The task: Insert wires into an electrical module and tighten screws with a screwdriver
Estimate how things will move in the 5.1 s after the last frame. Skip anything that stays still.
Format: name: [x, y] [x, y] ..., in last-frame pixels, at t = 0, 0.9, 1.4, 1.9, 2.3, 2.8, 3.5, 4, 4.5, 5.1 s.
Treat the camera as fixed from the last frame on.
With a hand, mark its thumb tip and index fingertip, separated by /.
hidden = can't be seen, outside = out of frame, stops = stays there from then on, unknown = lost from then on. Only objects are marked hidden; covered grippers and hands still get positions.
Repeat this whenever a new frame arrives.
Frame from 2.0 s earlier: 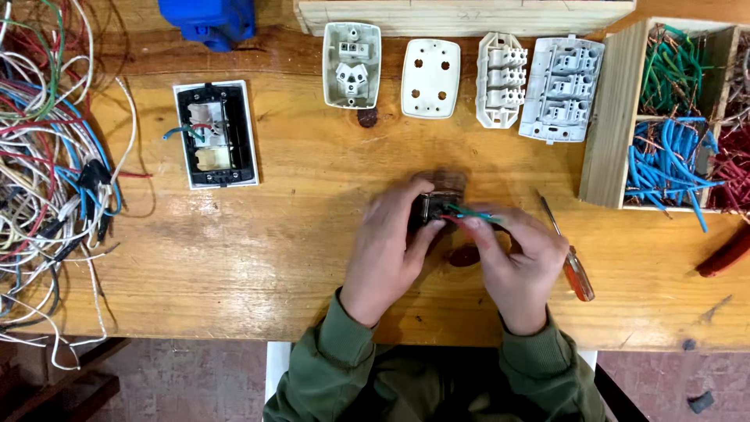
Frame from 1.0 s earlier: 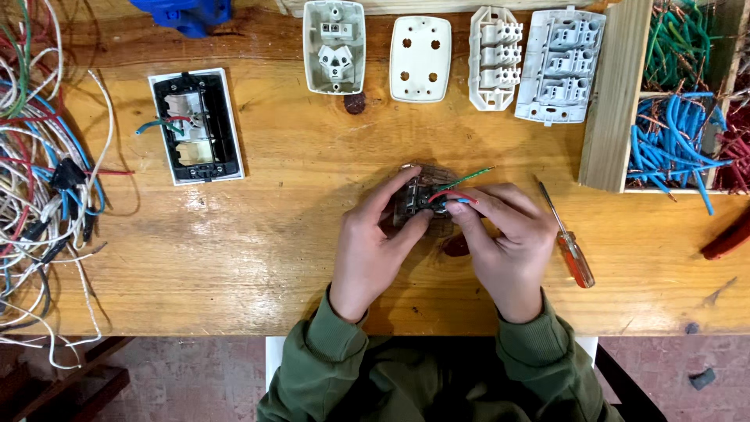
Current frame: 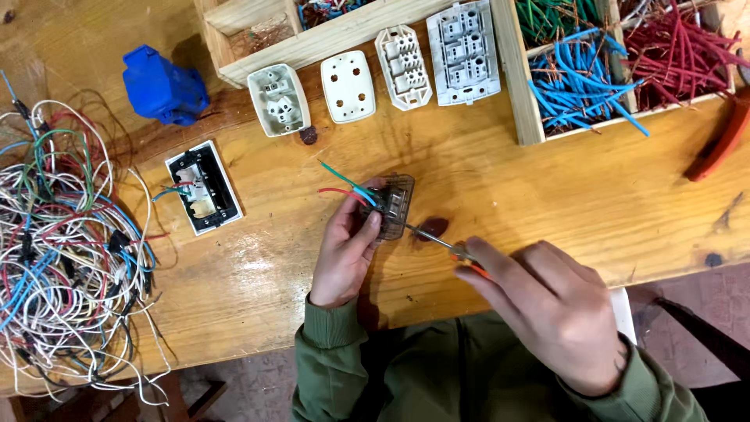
orange-handled screwdriver: [459, 252] [416, 240] [416, 241] [434, 238] [423, 241] [423, 249] [419, 241] [418, 242] [426, 242] [407, 240]
right hand: [466, 273]/[474, 239] [431, 265]/[420, 230] [453, 284]/[422, 258] [445, 263]/[479, 233] [454, 282]/[427, 262] [429, 276]/[443, 264] [440, 272]/[431, 243] [439, 271]/[438, 245] [440, 272]/[473, 224] [459, 264]/[420, 240]

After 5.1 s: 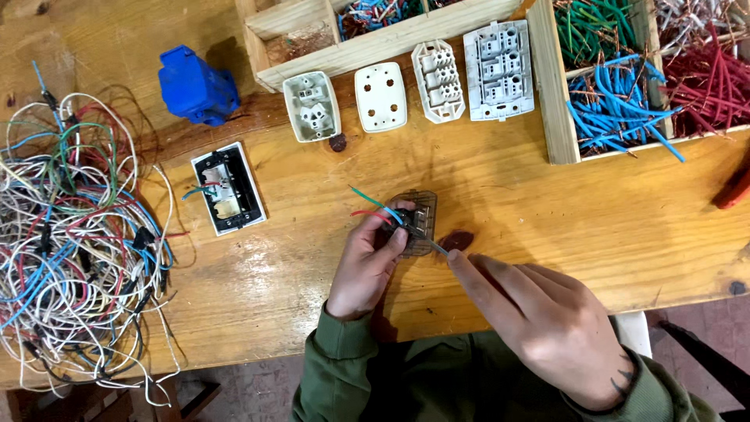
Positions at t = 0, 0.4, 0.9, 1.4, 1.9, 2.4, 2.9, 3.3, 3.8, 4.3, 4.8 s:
orange-handled screwdriver: [443, 252] [446, 254] [449, 254] [452, 256] [451, 255] [451, 250] [462, 257] [436, 238] [456, 246] [442, 243] [440, 244]
right hand: [497, 279]/[459, 253] [485, 271]/[454, 248] [462, 265]/[456, 242] [460, 266]/[464, 243] [481, 272]/[469, 239] [494, 262]/[447, 233] [498, 284]/[446, 232] [459, 265]/[444, 230] [466, 244]/[435, 247] [494, 255]/[462, 233] [457, 262]/[444, 235]

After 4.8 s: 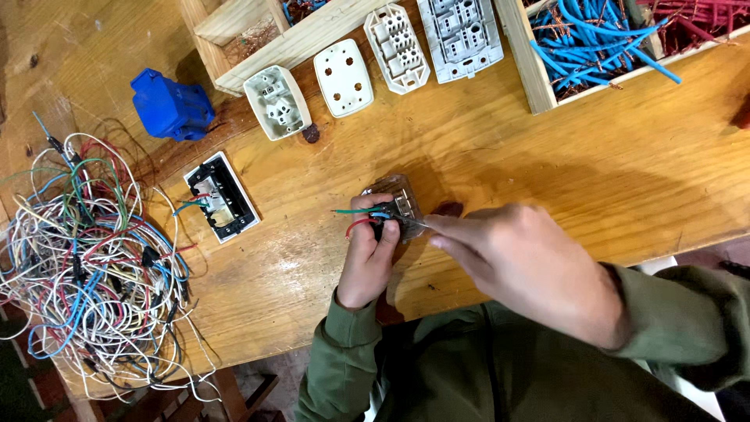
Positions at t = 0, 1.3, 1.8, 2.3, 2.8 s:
translucent dark electrical module with wires: [391, 210] [412, 274] [331, 230] [252, 161] [241, 149]
orange-handled screwdriver: [424, 226] [591, 164] stops
left hand: [390, 218]/[389, 198] [397, 267]/[400, 254] [305, 262]/[315, 228] [282, 214]/[241, 199] [293, 218]/[258, 199]
right hand: [440, 242]/[424, 217] [439, 249]/[428, 229] [349, 246]/[345, 249] [247, 184]/[245, 178] [336, 199]/[334, 210]

